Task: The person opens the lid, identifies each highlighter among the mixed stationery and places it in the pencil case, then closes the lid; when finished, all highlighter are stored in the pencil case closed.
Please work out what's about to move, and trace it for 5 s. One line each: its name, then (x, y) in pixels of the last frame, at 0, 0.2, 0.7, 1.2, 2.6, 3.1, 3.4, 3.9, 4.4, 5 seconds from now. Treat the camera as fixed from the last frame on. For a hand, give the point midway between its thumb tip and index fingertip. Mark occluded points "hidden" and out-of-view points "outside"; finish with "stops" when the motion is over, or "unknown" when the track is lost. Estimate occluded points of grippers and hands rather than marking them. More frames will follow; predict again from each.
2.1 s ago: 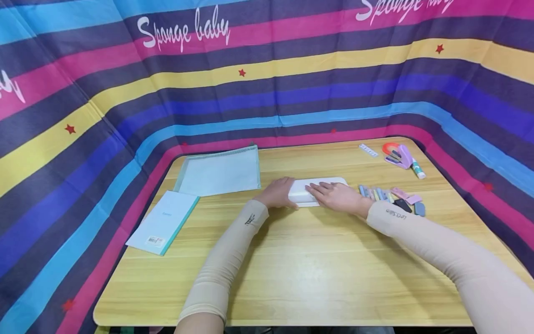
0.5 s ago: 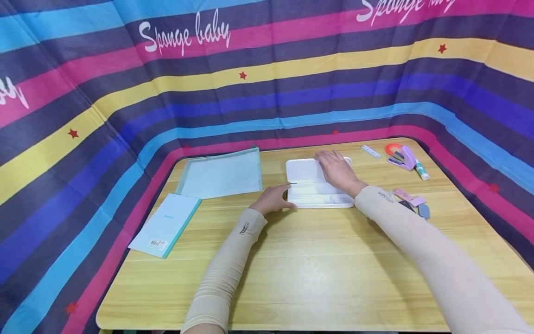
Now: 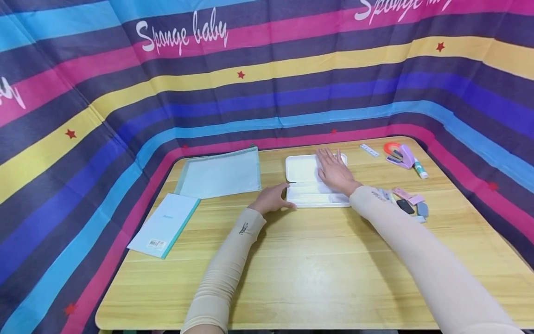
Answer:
pale green highlighter: (370, 194) (370, 194) (370, 194) (370, 194) (370, 194) (370, 194) (370, 194) hidden hidden (372, 212)
right hand: (318, 159) (318, 160) (333, 157) (369, 196) (315, 188) (316, 191) (320, 189) (364, 193) (369, 198) (374, 202)

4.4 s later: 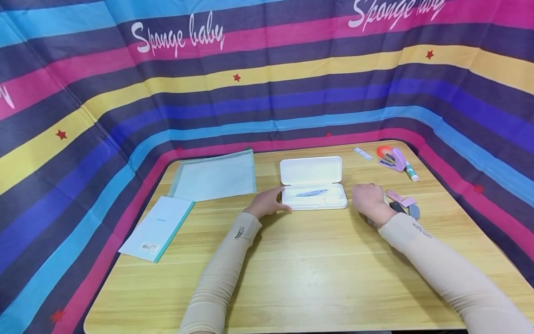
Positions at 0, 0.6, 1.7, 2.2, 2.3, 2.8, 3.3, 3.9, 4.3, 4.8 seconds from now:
pale green highlighter: hidden (366, 214) (320, 189) (308, 191) (309, 191) (310, 192) (316, 191) stops
right hand: (363, 200) (368, 204) (326, 190) (310, 189) (310, 189) (316, 193) (348, 185) (372, 199) (375, 209) (368, 204)

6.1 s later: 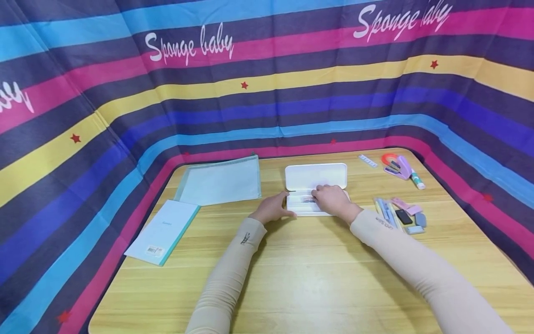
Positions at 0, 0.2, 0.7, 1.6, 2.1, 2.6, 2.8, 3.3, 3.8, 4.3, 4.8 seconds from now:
pale orange highlighter: (379, 208) (379, 208) (379, 208) hidden hidden (331, 193) (319, 193) (314, 196) (315, 197) (321, 197) (321, 197)
right hand: (314, 200) (317, 200) (338, 197) (382, 203) (376, 204) (334, 194) (319, 194) (313, 196) (316, 199) (333, 195) (381, 202)

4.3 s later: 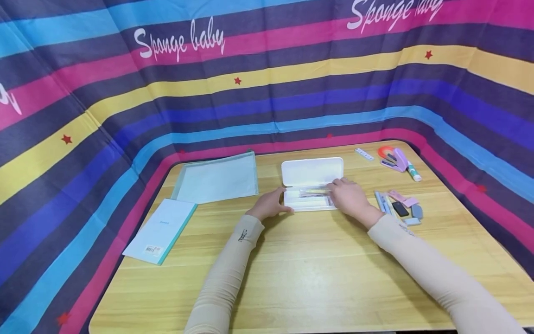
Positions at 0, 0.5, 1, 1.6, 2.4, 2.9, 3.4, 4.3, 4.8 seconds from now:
light blue highlighter: (380, 203) hidden hidden (377, 200) (334, 182) (313, 189) (312, 192) (317, 191) (317, 191)
right hand: (330, 191) (377, 196) (385, 199) (385, 201) (339, 188) (315, 188) (314, 191) (367, 193) (388, 200)

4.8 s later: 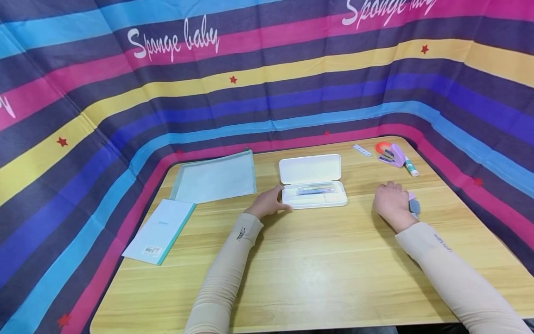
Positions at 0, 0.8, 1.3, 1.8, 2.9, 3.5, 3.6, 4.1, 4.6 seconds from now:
blue highlighter: hidden hidden hidden (338, 186) (308, 187) (309, 189) (309, 189) (315, 189) (315, 189)
right hand: (385, 197) (385, 196) (382, 200) (347, 188) (305, 189) (309, 189) (312, 187) (347, 183) (382, 192)

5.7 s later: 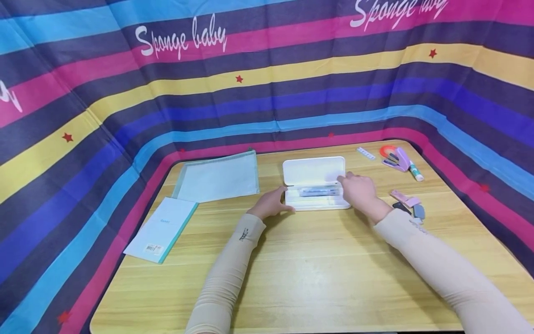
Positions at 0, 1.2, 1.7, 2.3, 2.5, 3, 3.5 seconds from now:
white pencil case: (316, 185) (316, 185) (316, 185) (316, 189) (317, 193) stops
yellow highlighter: (342, 180) (311, 187) (318, 190) (318, 190) (318, 190) hidden hidden
right hand: (344, 185) (311, 185) (330, 153) (329, 167) (331, 178) (331, 198) (328, 197)

